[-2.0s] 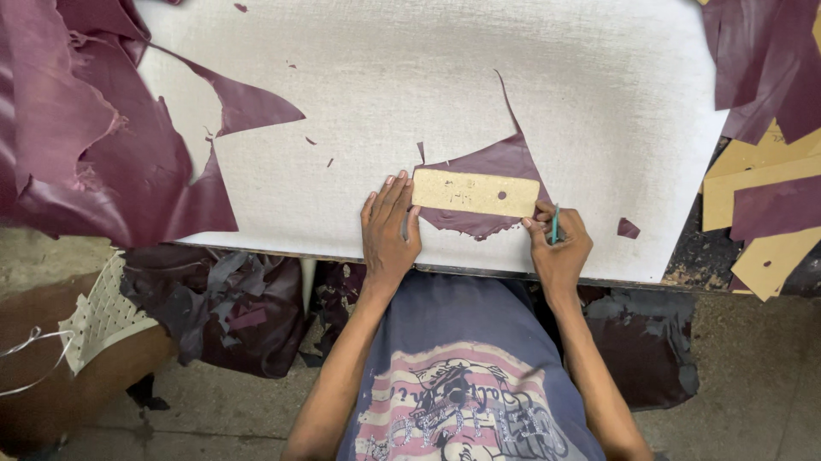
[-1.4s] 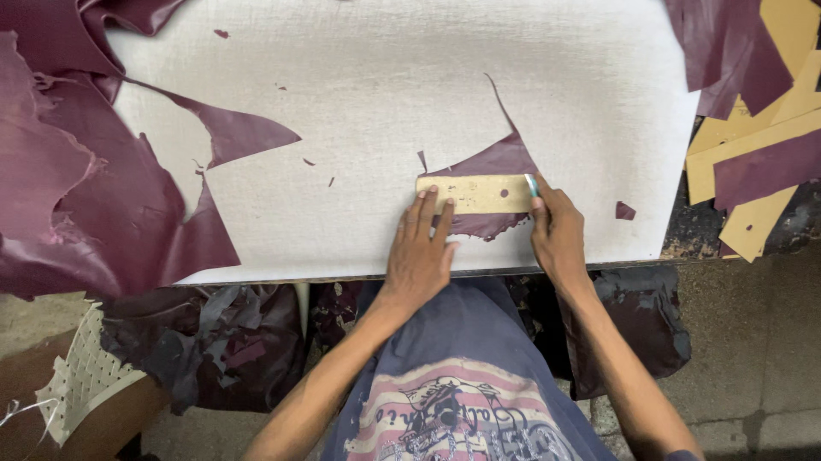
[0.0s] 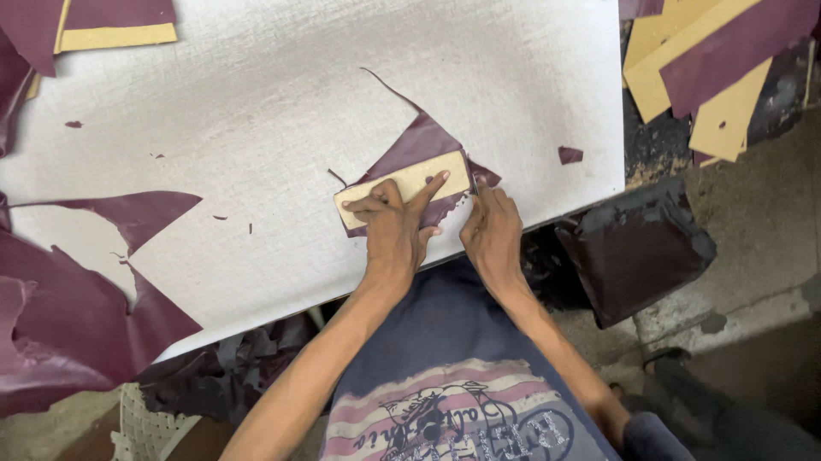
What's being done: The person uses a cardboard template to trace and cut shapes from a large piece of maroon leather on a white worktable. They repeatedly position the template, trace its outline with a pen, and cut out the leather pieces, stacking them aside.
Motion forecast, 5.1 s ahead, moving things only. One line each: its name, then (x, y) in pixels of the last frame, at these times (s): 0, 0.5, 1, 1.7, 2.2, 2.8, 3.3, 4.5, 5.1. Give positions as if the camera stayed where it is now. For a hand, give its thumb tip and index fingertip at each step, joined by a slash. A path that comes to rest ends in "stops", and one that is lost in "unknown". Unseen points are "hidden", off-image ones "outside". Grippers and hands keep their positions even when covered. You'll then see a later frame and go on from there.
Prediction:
teal cutting knife: (476, 190) (488, 254) hidden hidden (509, 180) (556, 71) outside (592, 105) (502, 143)
small rectangular cardboard template: (402, 190) (424, 176) (440, 163) (444, 173) (421, 185) (421, 229) (447, 201) outside outside
pointed maroon leather scrap: (416, 147) (416, 147) (416, 147) (416, 147) (416, 147) (416, 147) (416, 147) (398, 162) hidden
rectangular maroon leather strip: hidden hidden hidden hidden hidden (480, 127) outside outside hidden
left hand: (434, 228)/(439, 165) (385, 185)/(441, 162) (381, 172)/(445, 143) (412, 164)/(452, 145) (398, 221)/(415, 181) (422, 254)/(398, 212) (434, 250)/(404, 213) (363, 217)/(372, 200) (197, 287)/(161, 286)
right hand: (479, 202)/(479, 178) (502, 260)/(489, 245) (358, 212)/(350, 197) (398, 236)/(364, 217) (536, 195)/(512, 174) (540, 86)/(555, 87) outside (563, 127)/(587, 107) (479, 174)/(494, 159)

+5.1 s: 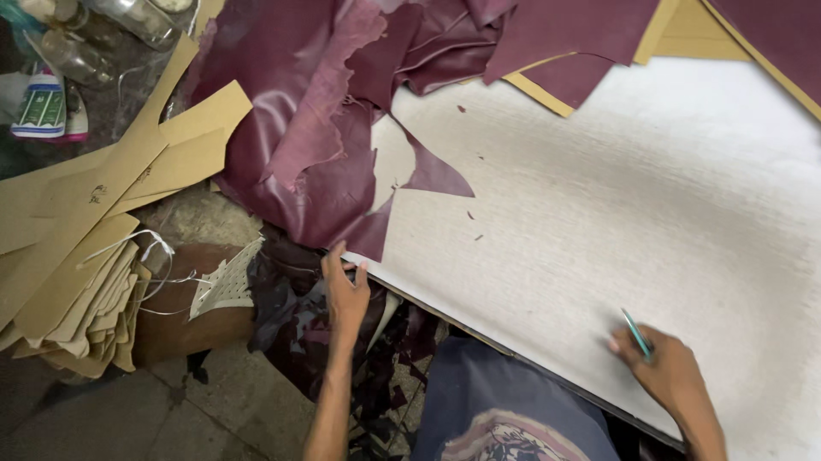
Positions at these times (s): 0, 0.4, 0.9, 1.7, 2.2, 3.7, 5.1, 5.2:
teal cutting knife: (638, 337) (429, 152) (529, 168) (654, 291) (706, 312) (610, 234) (713, 321) (703, 314)
ragged maroon leather piece: (321, 147) (312, 152) (433, 80) (533, 207) (561, 222) (557, 226) (578, 238) (576, 234)
left hand: (366, 268)/(347, 250) (314, 249)/(314, 249) (454, 212)/(469, 156) (419, 192)/(411, 146) (507, 291)/(504, 275) (554, 301)/(529, 326) (471, 245)/(463, 255) (468, 242)/(459, 251)
right hand: (606, 345)/(620, 342) (417, 165)/(433, 146) (496, 152)/(499, 155) (638, 287)/(654, 275) (675, 306)/(698, 322) (612, 224)/(618, 197) (674, 313)/(697, 335) (675, 309)/(705, 329)

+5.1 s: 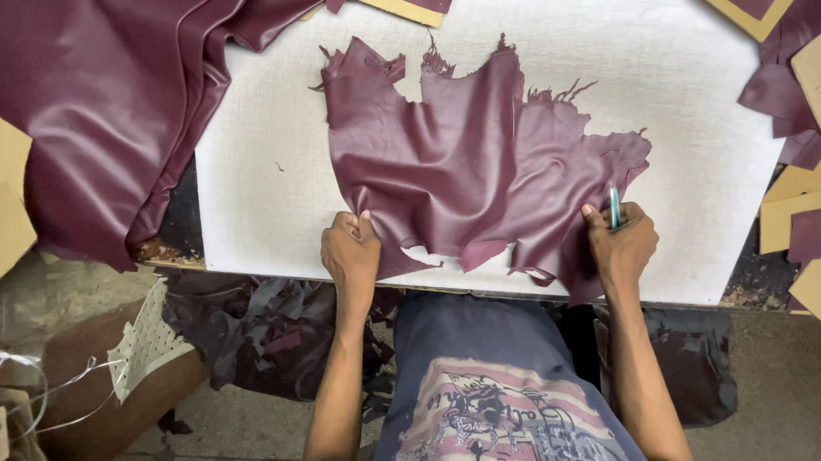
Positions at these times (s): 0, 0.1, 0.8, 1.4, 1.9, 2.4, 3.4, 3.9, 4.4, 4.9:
teal cutting knife: (614, 207) (605, 204) (606, 201) (633, 200) (640, 213) (665, 242) (584, 224) (561, 186) (552, 251) (584, 281)
ragged maroon leather piece: (475, 166) (471, 165) (464, 172) (481, 186) (463, 191) (432, 177) (467, 168) (467, 168) (456, 152) (444, 164)
left hand: (367, 216)/(362, 229) (361, 214)/(355, 229) (342, 229)/(330, 222) (382, 185)/(368, 146) (387, 174)/(355, 142) (622, 228)/(643, 189) (446, 198)/(422, 162) (392, 192)/(375, 154) (525, 188)/(554, 157) (503, 189)/(525, 155)
right hand: (581, 212)/(604, 225) (581, 208)/(610, 218) (581, 205)/(593, 225) (626, 189)/(630, 212) (639, 201)/(633, 205) (626, 242)/(644, 236) (545, 232)/(571, 226) (535, 190)/(552, 199) (541, 256)/(553, 257) (563, 298)/(580, 284)

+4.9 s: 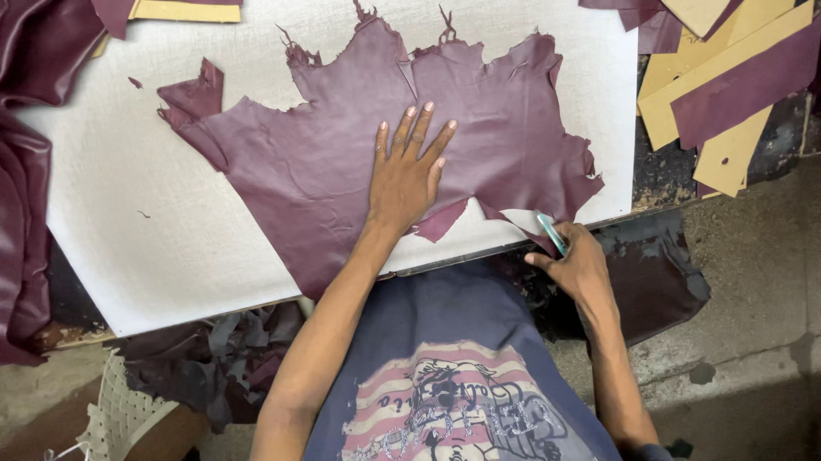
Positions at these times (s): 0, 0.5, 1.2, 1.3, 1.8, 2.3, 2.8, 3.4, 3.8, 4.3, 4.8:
teal cutting knife: (553, 236) (546, 182) (530, 158) (527, 156) (532, 141) (522, 149) (533, 143) (530, 136) (536, 137) (530, 131) (534, 124)
ragged maroon leather piece: (391, 147) (393, 135) (391, 115) stops
large folded maroon leather hides: (26, 179) (26, 179) (26, 179) (26, 179) (26, 179) outside outside outside outside outside outside
left hand: (441, 164)/(452, 123) (459, 176)/(458, 131) (154, 18)/(162, 7) outside (87, 8)/outside outside outside outside outside outside outside
right hand: (535, 258)/(551, 240) (516, 193)/(532, 183) (503, 166)/(515, 174) (500, 163)/(512, 172) (505, 153)/(513, 162) (496, 153)/(506, 161) (504, 146)/(513, 157) (502, 145)/(514, 153) (505, 144)/(516, 153) (500, 138)/(512, 146) (502, 131)/(515, 139)

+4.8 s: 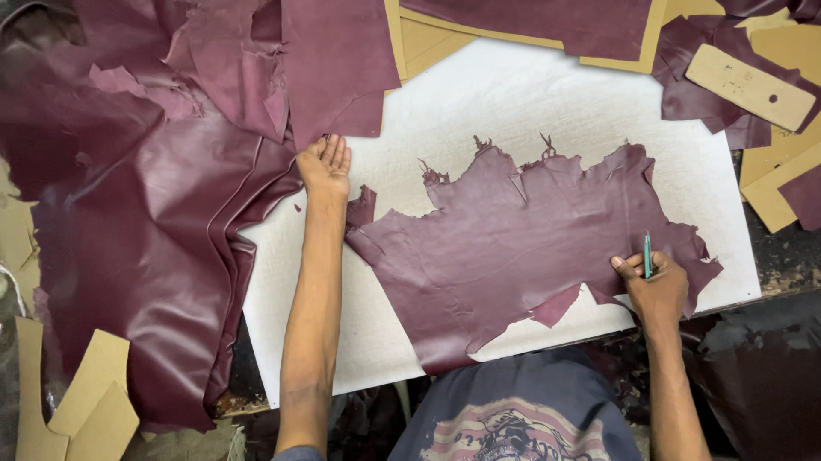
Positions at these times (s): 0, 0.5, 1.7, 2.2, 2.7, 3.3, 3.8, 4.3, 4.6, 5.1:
teal cutting knife: (647, 256) (641, 255) (643, 246) (631, 242) (628, 258) (609, 256) (343, 191) (342, 97) (332, 66) (491, 208)
large folded maroon leather hides: (141, 250) (120, 241) (120, 241) (152, 245) (178, 254) (161, 243) (135, 237) (117, 203) stops
stack of leather panels and templates: (340, 64) (331, 60) outside (339, 86) (339, 86) (339, 86) (323, 69) (338, 37) (342, 31) (401, 75)
long curved cardboard template: hidden hidden (300, 122) (287, 174) (288, 199) (293, 178) (320, 163) (299, 225) (321, 235) (298, 280)
left hand: (320, 144)/(324, 137) (331, 131)/(340, 125) (201, 37)/(220, 27) (266, 164)/(262, 160) (243, 153)/(243, 147) (266, 148)/(270, 136) (274, 142)/(282, 141) (331, 157)/(341, 164) (337, 230)/(360, 225) (266, 347)/(279, 335)
right hand: (613, 261)/(628, 268) (608, 259)/(623, 266) (612, 254)/(626, 265) (599, 249)/(615, 256) (594, 270)/(616, 275) (578, 261)/(593, 265) (356, 198)/(346, 149) (363, 97)/(335, 74) (352, 74)/(323, 52) (479, 170)/(474, 187)

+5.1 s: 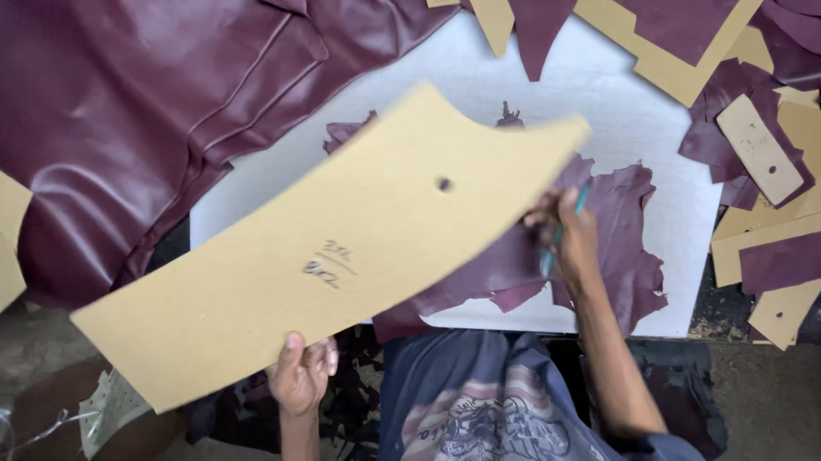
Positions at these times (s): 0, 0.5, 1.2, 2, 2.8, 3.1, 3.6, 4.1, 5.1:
teal cutting knife: (566, 227) (661, 314) (704, 319) (701, 312) (697, 302) (714, 304) (694, 296) (557, 145) (532, 280)
long curved cardboard template: (327, 256) (481, 261) (537, 263) (513, 252) (507, 254) (529, 256) (178, 49) (231, 71) (231, 71)
left hand: (290, 337)/(304, 322) (464, 295)/(467, 308) (369, 271)/(370, 257) (366, 278)/(362, 267) (356, 274)/(353, 271) (377, 256)/(390, 260) (169, 123)/(171, 92) (415, 290)/(409, 264) (421, 317)/(400, 284)
right hand: (576, 188)/(542, 194) (638, 296)/(643, 287) (671, 316)/(705, 301) (676, 304)/(697, 276) (671, 303)/(684, 275) (685, 305)/(701, 277) (675, 283)/(677, 274) (550, 109)/(534, 112) (509, 273)/(496, 270)

